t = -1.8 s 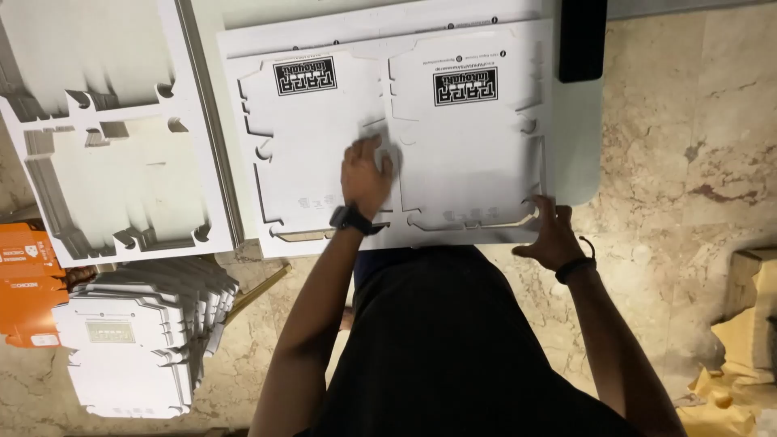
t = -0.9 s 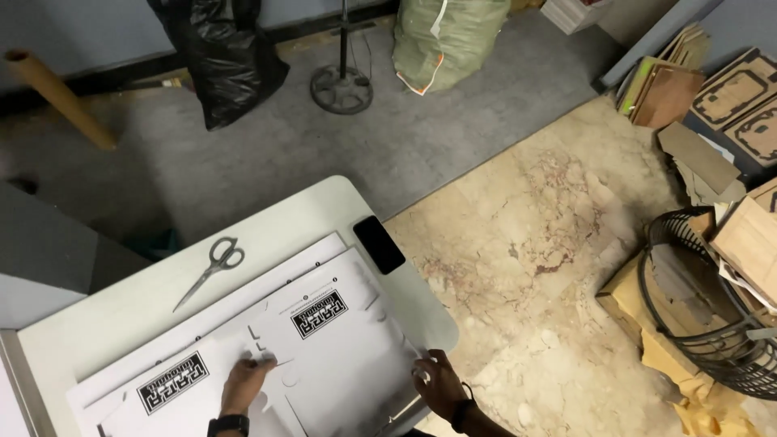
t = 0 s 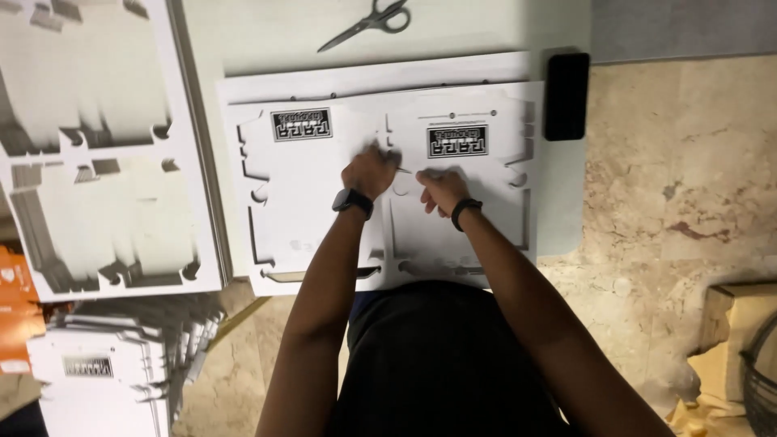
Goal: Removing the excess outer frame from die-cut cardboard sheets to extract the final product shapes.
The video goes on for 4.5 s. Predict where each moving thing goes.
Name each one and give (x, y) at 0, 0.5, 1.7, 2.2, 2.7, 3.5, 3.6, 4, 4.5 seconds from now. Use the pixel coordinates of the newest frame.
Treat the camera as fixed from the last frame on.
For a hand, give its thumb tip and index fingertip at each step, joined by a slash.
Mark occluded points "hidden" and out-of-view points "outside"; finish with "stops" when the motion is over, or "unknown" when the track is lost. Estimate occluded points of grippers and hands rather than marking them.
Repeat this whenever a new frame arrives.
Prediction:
left hand: (398, 156)/(382, 155) (392, 156)/(380, 166) (383, 201)/(379, 186) (378, 184)/(376, 190) (389, 179)/(382, 195) (393, 190)/(387, 189) (395, 193)/(387, 192) (391, 193)/(388, 189) (392, 185)/(385, 197)
right hand: (417, 178)/(423, 200) (395, 156)/(404, 193) (388, 180)/(408, 200) (388, 182)/(408, 201) (391, 181)/(408, 199) (396, 186)/(408, 200) (395, 186)/(407, 202) (400, 189)/(405, 204) (391, 188)/(404, 202)

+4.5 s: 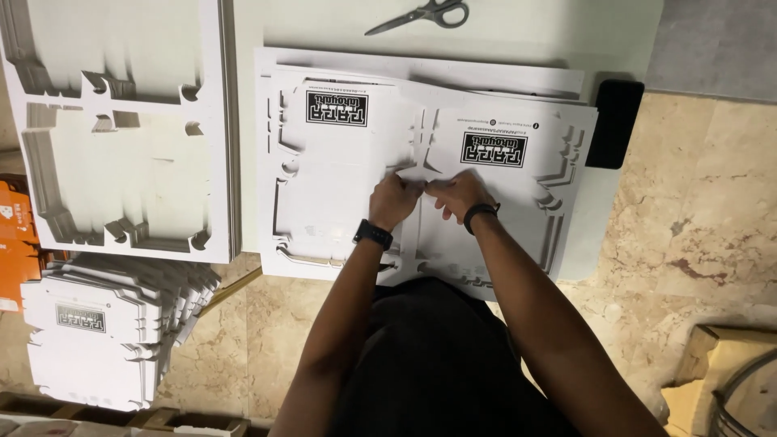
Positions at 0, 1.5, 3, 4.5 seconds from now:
right hand: (425, 190)/(435, 207) (426, 186)/(437, 206) (431, 185)/(437, 203) (435, 206)/(439, 218)

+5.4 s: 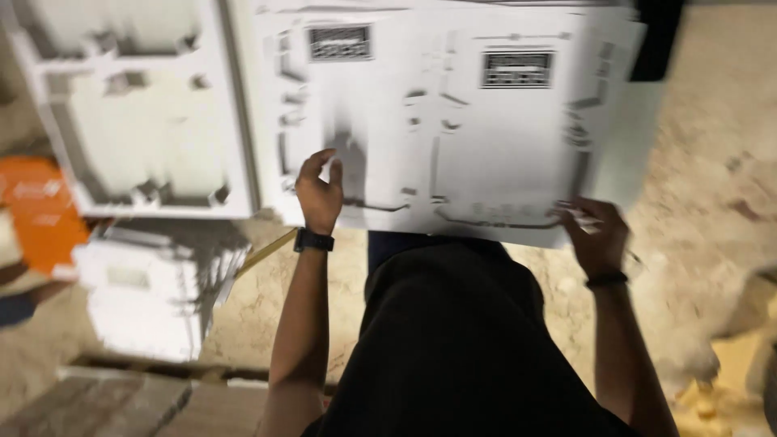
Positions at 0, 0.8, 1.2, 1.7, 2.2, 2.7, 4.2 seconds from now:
left hand: (335, 161)/(334, 150) (311, 241)/(291, 175) (297, 228)/(294, 182) (277, 227)/(287, 181) (270, 252)/(281, 201) (228, 219)/(258, 178) (307, 122)/(302, 74)
right hand: (559, 213)/(570, 202) (545, 259)/(569, 207) (550, 256)/(571, 207) (558, 252)/(577, 207) (557, 261)/(570, 205) (578, 270)/(589, 219) (556, 269)/(592, 217)

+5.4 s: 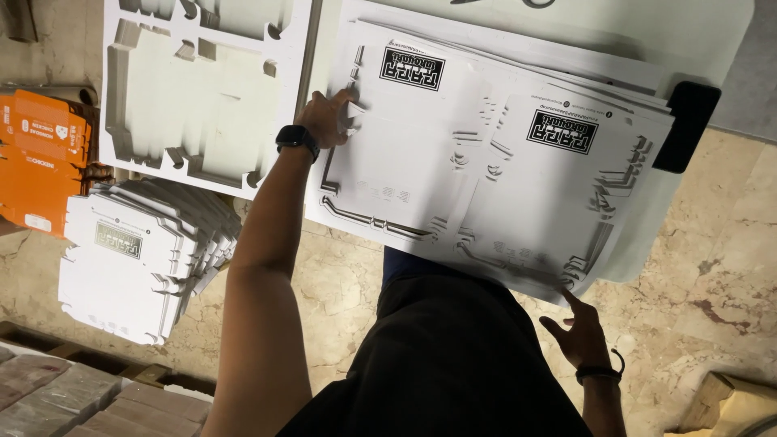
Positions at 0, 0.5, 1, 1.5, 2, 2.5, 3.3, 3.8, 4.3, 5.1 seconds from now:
stack of white die-cut cardboard sheets: (483, 158) (481, 157) (477, 157) (478, 162) (480, 163) (480, 160) (472, 158) (468, 159) (469, 161) (466, 170)
left hand: (343, 137)/(351, 99) (353, 118)/(351, 90) (326, 121)/(352, 81) (339, 129)/(352, 98) (337, 130)/(347, 93) (347, 116)/(343, 65) (311, 134)/(357, 95) (324, 123)/(340, 93) (324, 133)/(333, 102) (324, 142)/(335, 101)
right hand: (541, 319)/(563, 286) (542, 321)/(562, 288) (551, 310)/(569, 275) (541, 300)/(567, 271) (541, 300)/(564, 272) (542, 300)/(560, 269) (546, 301)/(567, 273) (560, 281)/(585, 256) (557, 293)/(583, 271) (557, 290)/(582, 267)

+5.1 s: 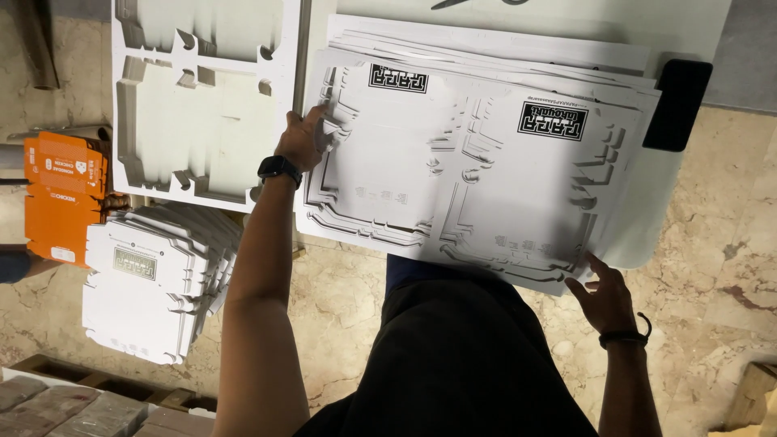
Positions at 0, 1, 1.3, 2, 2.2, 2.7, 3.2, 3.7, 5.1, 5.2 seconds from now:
left hand: (321, 153)/(328, 113) (316, 137)/(297, 81) (313, 147)/(317, 110) (319, 150)/(323, 106) (314, 145)/(329, 112) (314, 151)/(325, 125) (309, 139)/(314, 123) (313, 163)/(323, 133) (323, 159)/(326, 122) (317, 166)/(324, 131)
right hand: (566, 281)/(589, 255) (563, 280)/(587, 254) (565, 271)/(587, 250) (571, 272)/(583, 252) (569, 272)/(583, 251) (563, 271)/(577, 248) (563, 267)/(575, 246) stops

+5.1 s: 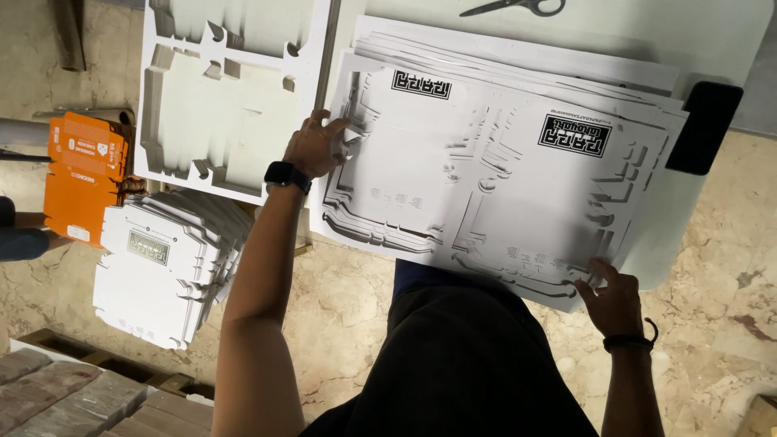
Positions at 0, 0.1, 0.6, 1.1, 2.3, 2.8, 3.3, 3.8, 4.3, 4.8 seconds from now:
left hand: (343, 160)/(349, 123) (337, 166)/(346, 132) (316, 158)/(336, 132) (316, 140)/(339, 114) (302, 166)/(332, 117) (224, 189)/(265, 126) (294, 167)/(321, 110) (298, 148)/(318, 109) (317, 140)/(338, 114) (341, 153)/(350, 117)
right hand: (575, 283)/(589, 262) (573, 283)/(591, 259) (567, 283)/(590, 262) (581, 283)/(593, 262) (613, 245)/(624, 211) (604, 252)/(621, 215) (605, 239)/(618, 205) (595, 237)/(610, 204) (598, 234)/(616, 203) (602, 236)/(619, 204)

